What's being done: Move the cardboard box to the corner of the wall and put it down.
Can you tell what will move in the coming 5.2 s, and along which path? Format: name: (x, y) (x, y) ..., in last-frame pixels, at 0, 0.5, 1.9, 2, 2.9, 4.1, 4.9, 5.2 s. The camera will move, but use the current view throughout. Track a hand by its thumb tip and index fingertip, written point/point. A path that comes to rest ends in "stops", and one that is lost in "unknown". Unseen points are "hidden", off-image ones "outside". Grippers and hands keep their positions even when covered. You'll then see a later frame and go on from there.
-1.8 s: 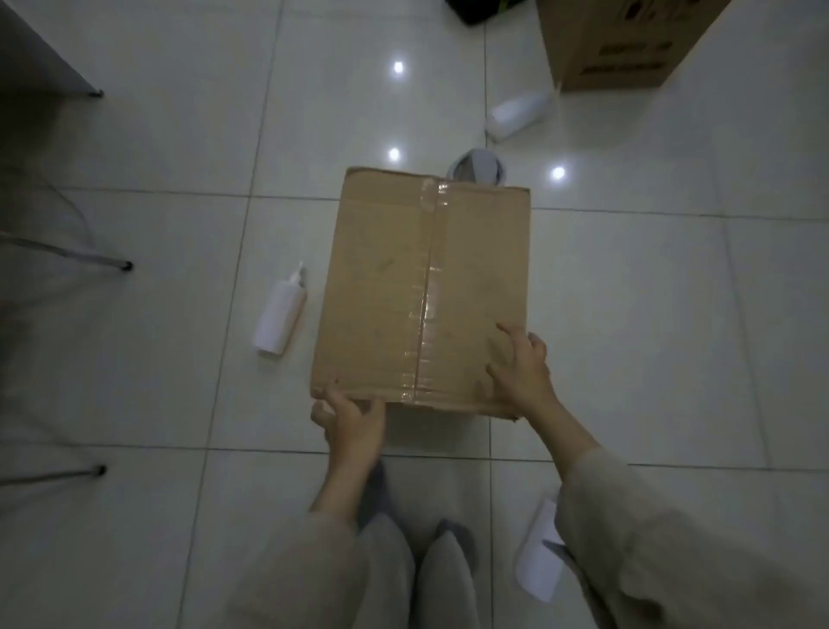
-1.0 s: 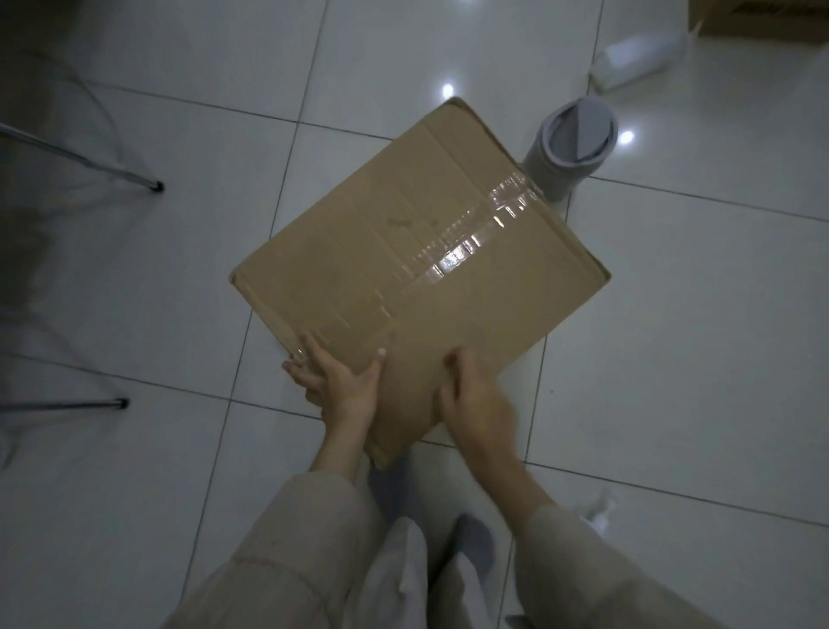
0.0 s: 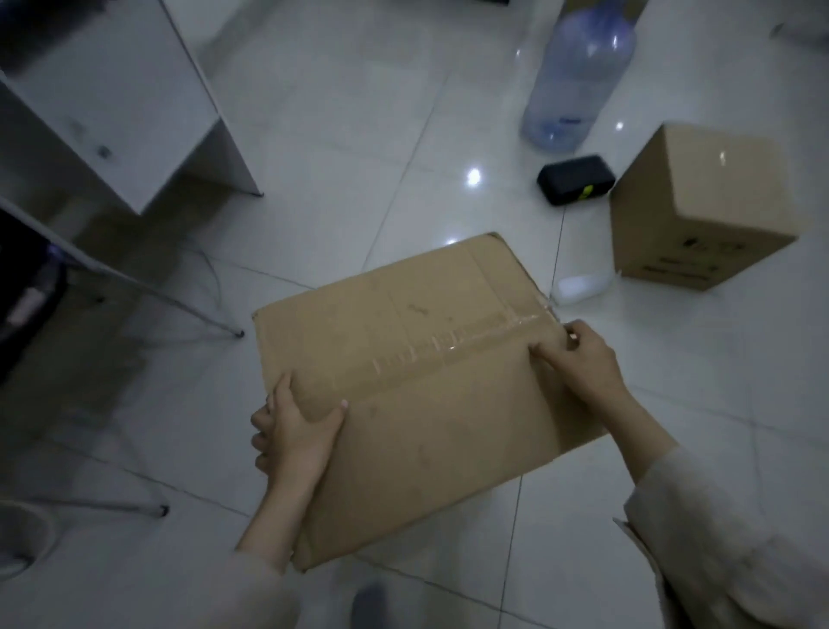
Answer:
worn cardboard box with shiny tape: (425, 386) outside outside outside outside (206, 69) stops
left hand: (345, 393)/(285, 368) outside outside outside outside outside outside outside
right hand: (530, 339)/(550, 335) outside outside outside outside outside outside outside

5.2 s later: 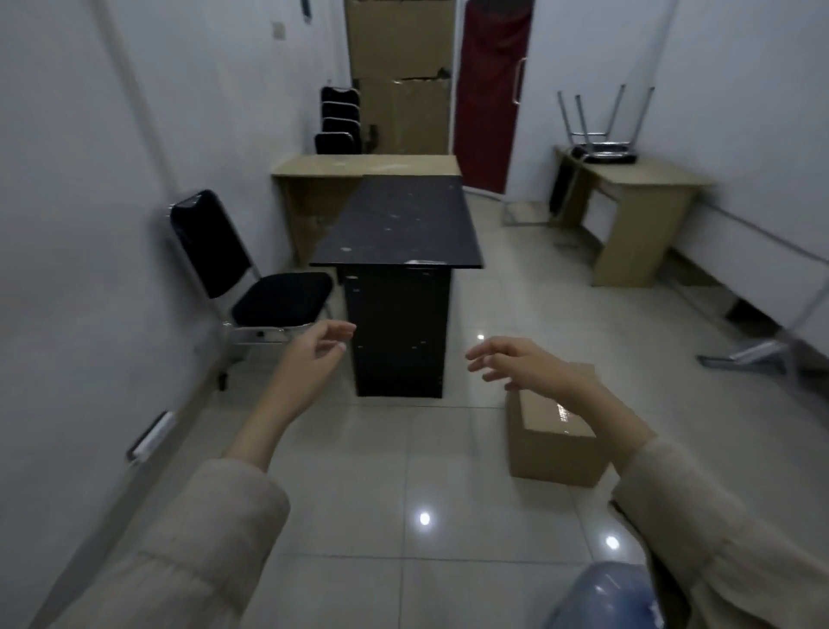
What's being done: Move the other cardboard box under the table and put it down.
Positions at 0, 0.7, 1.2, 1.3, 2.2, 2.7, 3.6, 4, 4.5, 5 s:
cardboard box with split top seam: (557, 431) (557, 431) (557, 431) (557, 431) (559, 417) (598, 392) (543, 421) (179, 555) outside outside
left hand: (343, 345)/(357, 331) (508, 279)/(520, 277) (537, 292)/(544, 293) (545, 307)/(552, 308) (548, 377)/(542, 361) (586, 351)/(581, 337) (561, 328)/(619, 325) (308, 482)/(389, 524) outside outside
right hand: (485, 358)/(466, 357) (608, 313)/(597, 307) (595, 347)/(593, 340) (592, 364)/(597, 362) (566, 422)/(577, 442) (613, 406)/(631, 425) (406, 422)/(374, 473) (58, 491)/outside outside outside

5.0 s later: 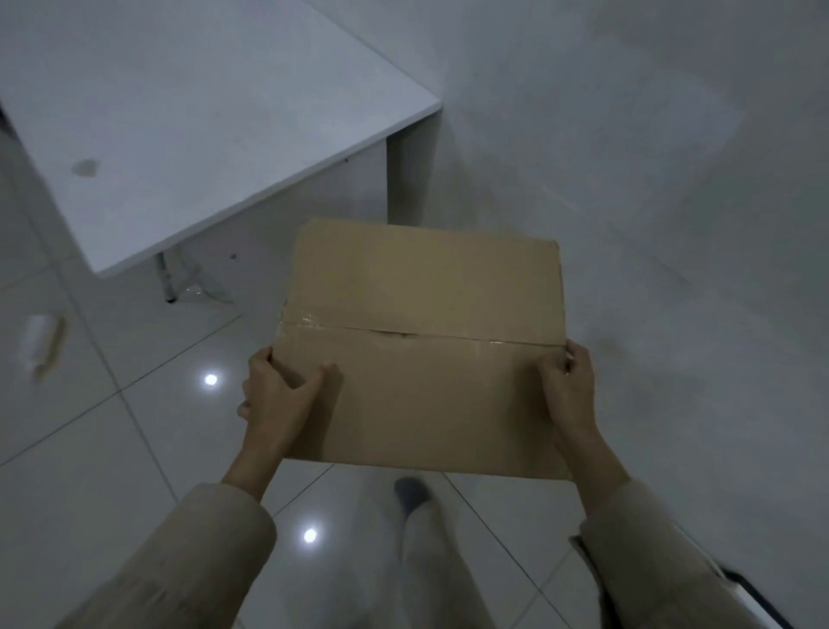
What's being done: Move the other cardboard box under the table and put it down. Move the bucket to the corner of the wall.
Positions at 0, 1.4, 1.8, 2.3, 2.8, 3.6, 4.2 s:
left hand: (326, 361)/(268, 344) outside unknown
right hand: (542, 362)/(560, 341) (209, 333)/(193, 312) outside unknown

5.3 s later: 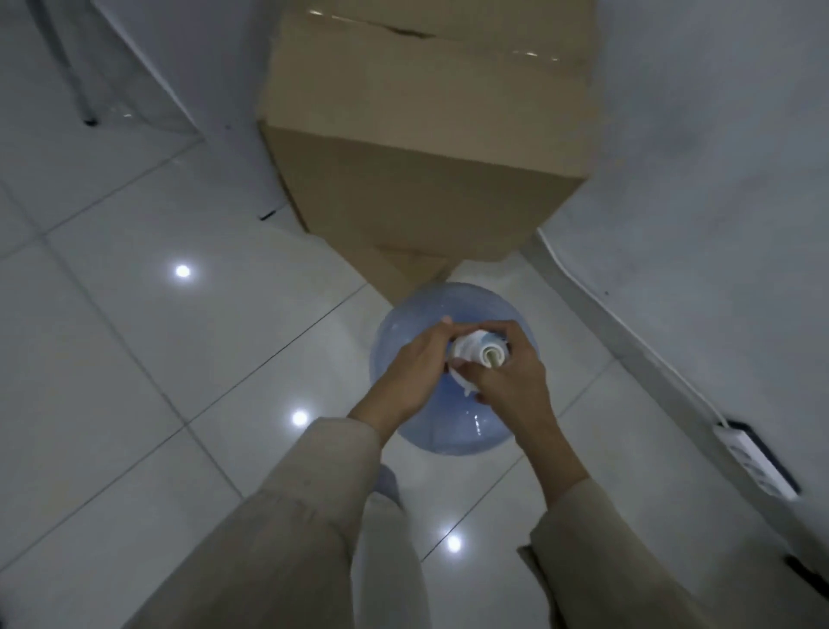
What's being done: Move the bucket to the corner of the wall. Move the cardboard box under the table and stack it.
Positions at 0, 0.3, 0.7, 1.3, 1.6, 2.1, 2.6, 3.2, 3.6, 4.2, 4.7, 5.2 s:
blue water jug (bucket): (453, 370) (523, 359) (526, 356) (502, 355) stops
left hand: (456, 314)/(489, 326) (554, 292)/(565, 311) (423, 312)/(435, 313) outside outside outside outside outside outside unknown
right hand: (461, 355)/(482, 331) (571, 335)/(581, 315) (579, 310)/(581, 285) outside outside outside outside outside outside unknown

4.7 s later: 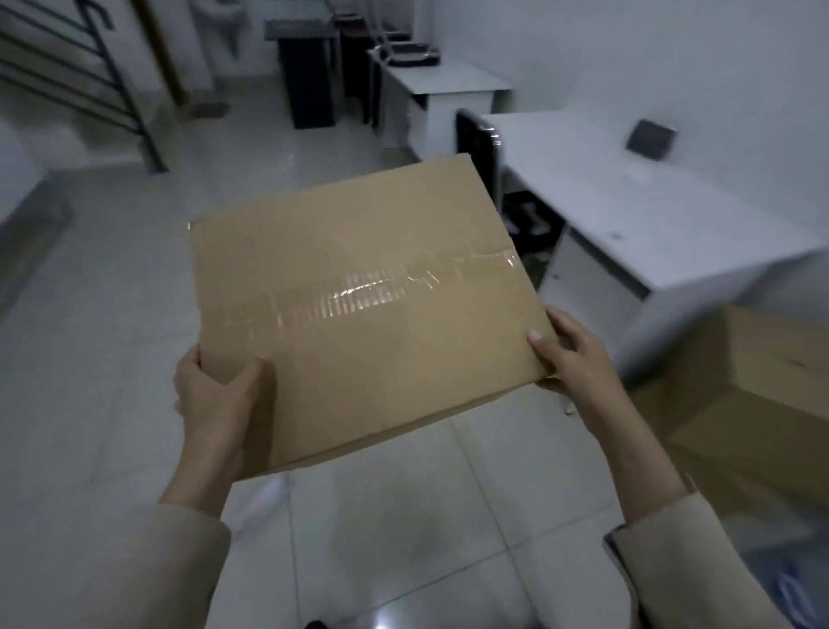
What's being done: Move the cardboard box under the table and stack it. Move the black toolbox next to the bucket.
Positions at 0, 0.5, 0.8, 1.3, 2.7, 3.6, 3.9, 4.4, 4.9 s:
cardboard box with black printing: (369, 314) (783, 334) outside outside outside hidden hidden hidden hidden
left hand: (261, 355)/(219, 341) (685, 317)/(622, 294) outside/(814, 296) outside outside/(826, 295) outside outside outside outside
right hand: (533, 329)/(533, 300) outside outside outside outside outside outside outside outside

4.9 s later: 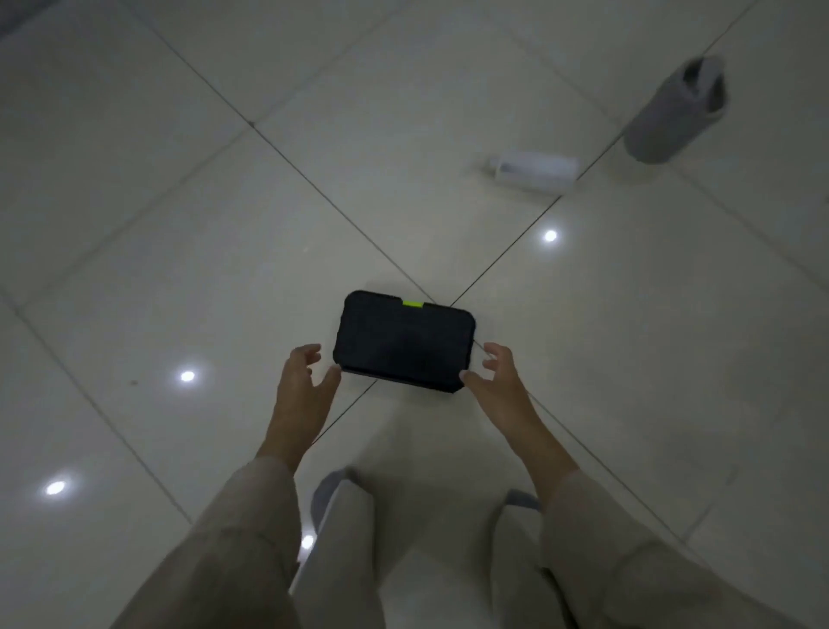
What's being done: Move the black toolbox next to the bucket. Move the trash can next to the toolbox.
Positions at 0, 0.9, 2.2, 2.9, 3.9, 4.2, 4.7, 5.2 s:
black toolbox with green latch: (404, 341) (456, 372) outside outside outside outside hidden hidden
left hand: (338, 365)/(319, 347) (418, 356)/(393, 342) outside outside outside outside outside outside
right hand: (459, 370)/(479, 345) (505, 372)/(513, 392) outside outside outside outside outside outside

